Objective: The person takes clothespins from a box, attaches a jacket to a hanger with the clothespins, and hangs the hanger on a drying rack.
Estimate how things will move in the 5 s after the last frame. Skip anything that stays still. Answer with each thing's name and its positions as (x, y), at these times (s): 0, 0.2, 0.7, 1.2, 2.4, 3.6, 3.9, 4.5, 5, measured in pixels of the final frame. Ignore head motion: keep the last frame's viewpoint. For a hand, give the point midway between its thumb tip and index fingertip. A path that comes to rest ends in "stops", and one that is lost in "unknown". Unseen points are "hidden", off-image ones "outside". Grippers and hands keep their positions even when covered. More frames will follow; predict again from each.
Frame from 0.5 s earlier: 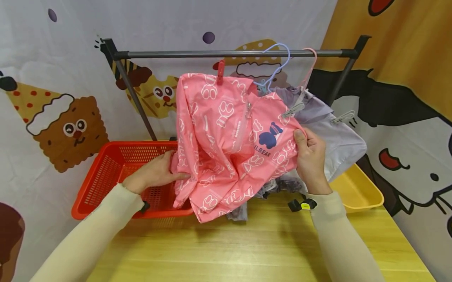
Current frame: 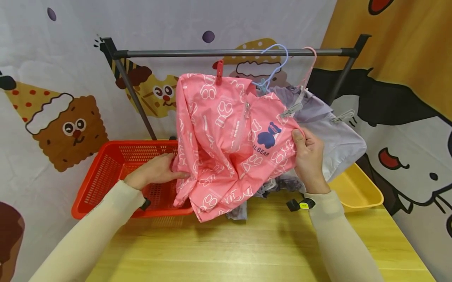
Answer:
pink jacket clipped to a blue hanger: (234, 141) (234, 141) (234, 139) (235, 137) (247, 136) (243, 140) stops
left hand: (186, 171) (187, 170) (182, 166) (189, 159) (212, 152) (170, 129) (161, 124) (141, 112) (142, 107)
right hand: (293, 129) (292, 129) (293, 129) (295, 128) (304, 131) (297, 131) stops

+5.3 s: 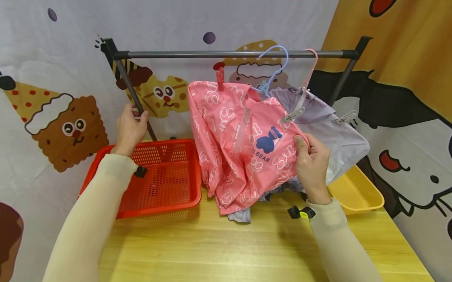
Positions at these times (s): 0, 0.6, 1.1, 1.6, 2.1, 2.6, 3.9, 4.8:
right hand: (296, 135) (295, 136) (295, 136) (292, 135) (291, 129) (290, 122) (285, 119) (283, 128)

